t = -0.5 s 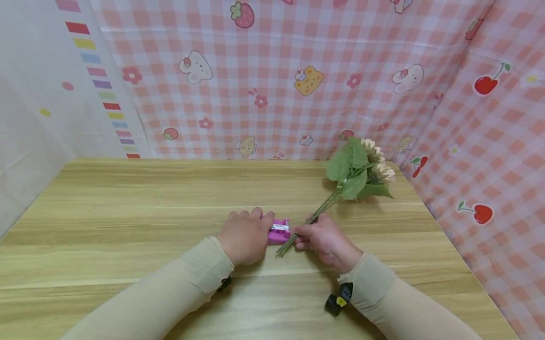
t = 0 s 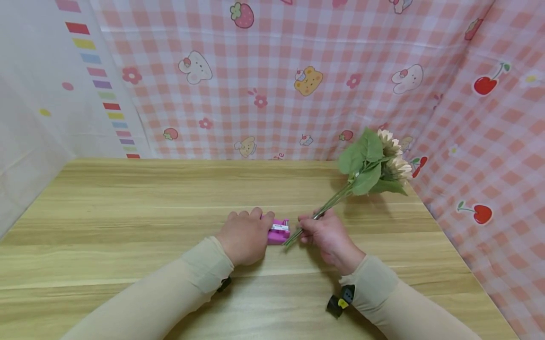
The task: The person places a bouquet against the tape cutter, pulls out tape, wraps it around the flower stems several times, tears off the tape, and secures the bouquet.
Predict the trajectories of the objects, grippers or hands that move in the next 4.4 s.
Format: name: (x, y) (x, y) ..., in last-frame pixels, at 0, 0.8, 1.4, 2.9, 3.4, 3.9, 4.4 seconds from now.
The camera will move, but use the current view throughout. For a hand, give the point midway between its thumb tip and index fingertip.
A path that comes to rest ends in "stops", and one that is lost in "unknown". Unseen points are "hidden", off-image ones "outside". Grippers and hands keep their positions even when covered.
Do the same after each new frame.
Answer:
bouquet of pale flowers with green leaves: (359, 178) (362, 166) (364, 162) (301, 165) (286, 186) stops
right hand: (302, 218) (303, 212) (302, 210) (312, 239) (320, 249) (322, 242) (321, 237)

